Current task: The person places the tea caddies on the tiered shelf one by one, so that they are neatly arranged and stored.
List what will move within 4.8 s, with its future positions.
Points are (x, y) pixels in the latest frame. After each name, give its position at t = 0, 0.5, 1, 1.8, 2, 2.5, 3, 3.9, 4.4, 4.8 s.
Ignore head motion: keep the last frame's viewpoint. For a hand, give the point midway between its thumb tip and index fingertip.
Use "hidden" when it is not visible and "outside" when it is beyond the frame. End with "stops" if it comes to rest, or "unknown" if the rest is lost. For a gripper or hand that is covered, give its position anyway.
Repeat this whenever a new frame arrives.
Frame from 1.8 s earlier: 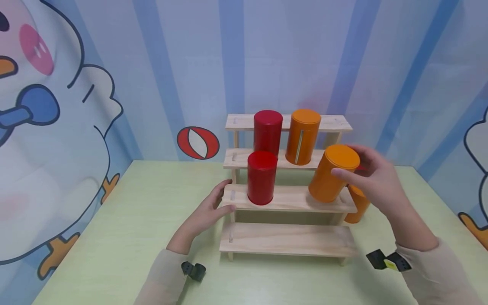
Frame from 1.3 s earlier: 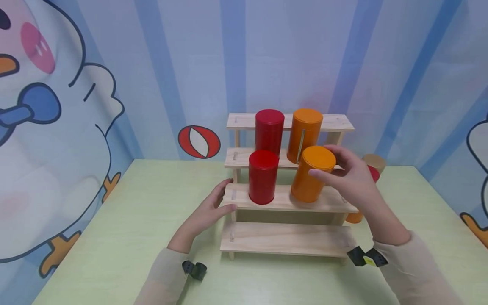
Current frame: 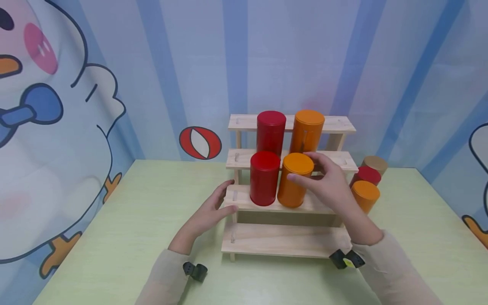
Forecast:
right hand: (292, 162) (292, 162) (298, 158) (357, 153) (365, 158) (369, 173) (363, 181) (357, 188) (357, 187) (361, 185)

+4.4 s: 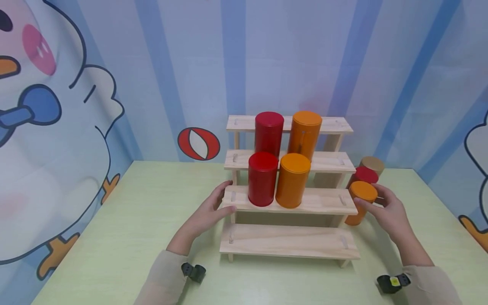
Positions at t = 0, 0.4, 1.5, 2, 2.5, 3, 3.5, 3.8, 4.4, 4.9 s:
orange tea caddy: (361, 203) (364, 202) (386, 184) (361, 183) (336, 182) (326, 181) stops
right hand: (355, 188) (359, 185) (382, 167) (359, 166) (336, 165) (324, 163) (321, 164) (321, 164) (324, 163) (354, 153)

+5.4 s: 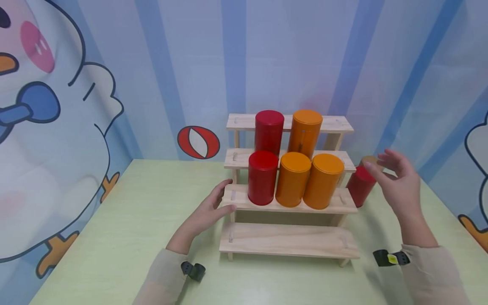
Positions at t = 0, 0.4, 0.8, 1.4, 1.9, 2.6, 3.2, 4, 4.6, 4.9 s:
red tea caddy: (361, 186) (361, 186) (361, 186) (361, 186) (362, 186) (372, 186) (388, 184) (368, 205) (324, 216) (307, 218)
right hand: (366, 155) (367, 160) (366, 168) (359, 172) (357, 173) (370, 171) (383, 169) (364, 186) (322, 196) (303, 198)

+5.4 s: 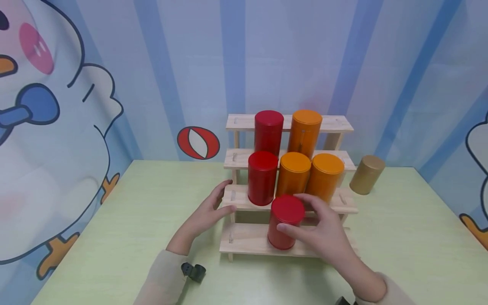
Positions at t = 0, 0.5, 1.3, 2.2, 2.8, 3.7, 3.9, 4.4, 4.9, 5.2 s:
gold tea caddy: (368, 175) (368, 175) (368, 175) (368, 175) (368, 175) (368, 175) (368, 175) (367, 172) (367, 173) (376, 167)
right hand: (283, 203) (276, 205) (279, 203) (353, 160) (370, 144) (368, 153) (366, 158) (362, 162) (365, 160) (372, 156)

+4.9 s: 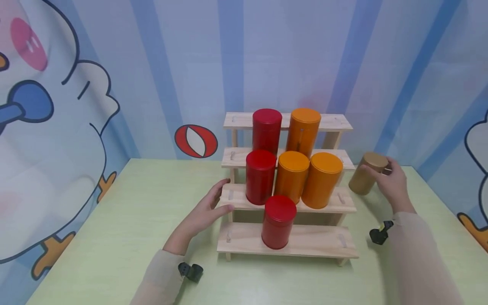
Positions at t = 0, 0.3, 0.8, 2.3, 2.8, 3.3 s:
gold tea caddy: (368, 174) (375, 168) (393, 168) (331, 219) (315, 225) hidden
right hand: (364, 159) (371, 155) (386, 156) (324, 203) (308, 208) unknown

